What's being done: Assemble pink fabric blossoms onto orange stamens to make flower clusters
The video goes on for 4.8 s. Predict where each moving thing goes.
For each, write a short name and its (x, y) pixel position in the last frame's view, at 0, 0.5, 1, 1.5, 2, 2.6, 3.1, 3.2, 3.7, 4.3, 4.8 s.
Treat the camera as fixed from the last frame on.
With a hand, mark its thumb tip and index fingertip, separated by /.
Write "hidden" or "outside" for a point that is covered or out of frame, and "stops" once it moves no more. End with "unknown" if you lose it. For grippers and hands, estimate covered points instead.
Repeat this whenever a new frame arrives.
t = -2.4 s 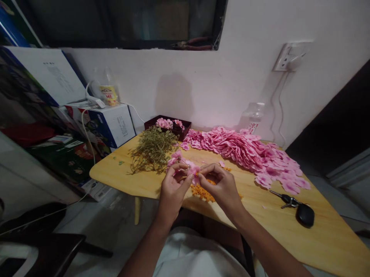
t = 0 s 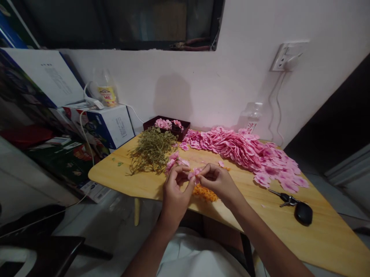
pink blossom cluster on green stem: (183, 167) (189, 170) (190, 171) (198, 170) (195, 168) (193, 170) (196, 170) (196, 171) (194, 171) (199, 172) (200, 181)
left hand: (196, 178)/(189, 172) (196, 175)/(189, 168) (200, 181)/(192, 173) (196, 178)/(192, 173) (194, 179)/(197, 172) (193, 176)/(193, 177) (194, 178)/(195, 178) (194, 178)/(194, 177) (193, 185)/(194, 178) (199, 187)/(198, 178) (201, 191)/(201, 186)
right hand: (195, 178)/(201, 178) (201, 179)/(206, 168) (199, 191)/(205, 171) (211, 174)/(220, 167) (203, 172)/(214, 168) (200, 175)/(214, 175) (199, 175)/(214, 178) (201, 175)/(214, 175) (201, 181)/(202, 174) (205, 176)/(203, 174) (204, 177)/(200, 176)

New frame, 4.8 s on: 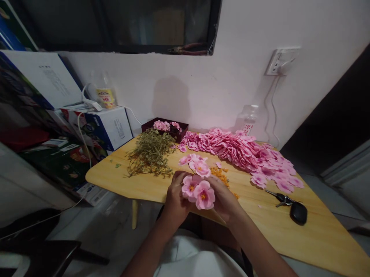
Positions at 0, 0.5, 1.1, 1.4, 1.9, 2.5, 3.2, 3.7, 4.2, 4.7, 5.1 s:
pink blossom cluster on green stem: (197, 182) (193, 176) (191, 170) (192, 168) (195, 165) (199, 166) (178, 161) (189, 171) (178, 171) (174, 172) (179, 175)
large pale pink fabric petal: hidden hidden hidden hidden hidden hidden hidden (206, 178) (178, 170) (174, 169) (178, 172)
small dark pink fabric petal: hidden hidden hidden hidden hidden hidden hidden hidden hidden (192, 149) (203, 158)
small pink fabric petal: hidden hidden hidden hidden hidden hidden hidden hidden hidden (184, 152) (194, 162)
left hand: (198, 192)/(198, 187) (195, 186)/(192, 184) (189, 181)/(184, 174) (188, 174)/(187, 172) (185, 178)/(189, 180) (194, 179)/(194, 177) (179, 175)/(183, 174) (185, 176)/(192, 178) (176, 175)/(177, 178) (170, 172)/(171, 181) (175, 175)/(175, 183)

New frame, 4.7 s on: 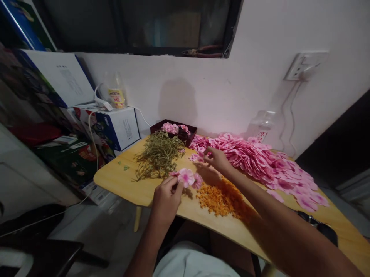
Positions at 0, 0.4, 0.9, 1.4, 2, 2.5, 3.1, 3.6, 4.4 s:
pink blossom cluster on green stem: (186, 180) (191, 183) (194, 184) (197, 186) (200, 187) (202, 186) (176, 171) (186, 171) (218, 154)
large pale pink fabric petal: (186, 177) (190, 180) (193, 182) (200, 185) (203, 185) (204, 184) (181, 173) (188, 171) (217, 151)
small dark pink fabric petal: (202, 155) (216, 166) (229, 170) (217, 189) (206, 189) (204, 187) (182, 175) (189, 173) (217, 153)
small pink fabric petal: (195, 158) (207, 169) (207, 169) (207, 169) (207, 169) (207, 169) (207, 169) (207, 169) hidden
orange plastic stamen: hidden hidden hidden hidden hidden hidden hidden (217, 176) (230, 170)
left hand: (182, 181)/(182, 190) (187, 183)/(187, 193) (190, 184)/(190, 194) (197, 187)/(197, 197) (200, 187)/(204, 194) (198, 186)/(199, 190) (177, 180)/(177, 182) (184, 175)/(184, 177) (215, 154)/(214, 158)
right hand: (203, 157)/(204, 158) (217, 169)/(223, 168) (230, 171)/(229, 170) (223, 186)/(221, 180) (206, 187)/(207, 185) (213, 180)/(212, 176) (208, 188)/(207, 188) (218, 177)/(216, 179) (230, 171)/(228, 169)

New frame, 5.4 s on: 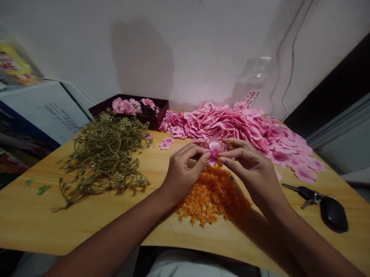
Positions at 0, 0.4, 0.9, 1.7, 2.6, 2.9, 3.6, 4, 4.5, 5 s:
pink blossom cluster on green stem: (207, 148) (210, 149) (215, 157) (209, 148) (213, 162) (214, 167) (206, 139) (209, 142) (212, 148) (212, 149)
large pale pink fabric petal: (214, 148) (217, 150) (217, 154) (223, 156) (217, 161) (218, 160) (256, 140) (232, 159) (229, 154) (227, 153)
small dark pink fabric petal: (213, 155) (215, 157) (215, 159) (222, 158) hidden hidden (255, 141) (234, 158) hidden hidden
orange plastic stamen: hidden hidden hidden (224, 163) hidden hidden hidden (236, 159) hidden hidden
left hand: (210, 155)/(210, 159) (212, 159)/(213, 163) (214, 159)/(213, 164) (219, 169)/(217, 158) (213, 168)/(214, 171) (212, 170)/(210, 180) (200, 149)/(205, 147) (207, 155)/(209, 151) (216, 158)/(217, 154) (216, 159)/(216, 158)
right hand: (221, 159)/(220, 157) (219, 161)/(222, 162) (219, 166)/(221, 160) (223, 157)/(226, 160) (216, 171)/(218, 166) (219, 170)/(221, 169) (255, 141)/(257, 139) (233, 157)/(227, 152) (228, 152)/(227, 151) (224, 153)/(224, 151)

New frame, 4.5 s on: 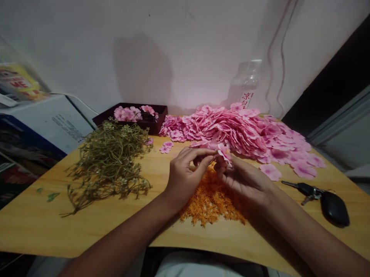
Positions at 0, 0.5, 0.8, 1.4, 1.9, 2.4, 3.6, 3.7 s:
large pale pink fabric petal: (224, 154) (223, 153) (221, 154) (215, 157) (214, 157) stops
left hand: (212, 159)/(213, 155) (212, 159)/(212, 159) (211, 160)/(211, 159) (208, 159)/(209, 160) (206, 160)/(207, 163) (207, 158)/(207, 156) (207, 159)/(207, 161) (208, 159)/(207, 161)
right hand: (223, 152)/(222, 151) (220, 153)/(221, 152) (220, 152)/(219, 152) (215, 157)/(217, 155) (214, 158)/(217, 157) (219, 152)/(215, 153) (215, 155)/(214, 159) (216, 155)/(214, 158)

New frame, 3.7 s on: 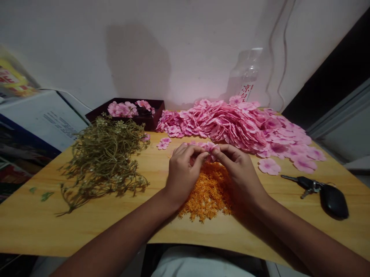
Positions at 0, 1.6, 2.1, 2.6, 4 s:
pink blossom cluster on green stem: (205, 148) (212, 149) (214, 151) (210, 158) (213, 161)
left hand: (206, 154)/(206, 156) (208, 165)/(211, 163) (210, 163)/(210, 164) (216, 168)/(209, 155) (219, 175)/(212, 171)
right hand: (214, 150)/(213, 154) (211, 162)/(208, 146) (214, 160)/(209, 149) unknown

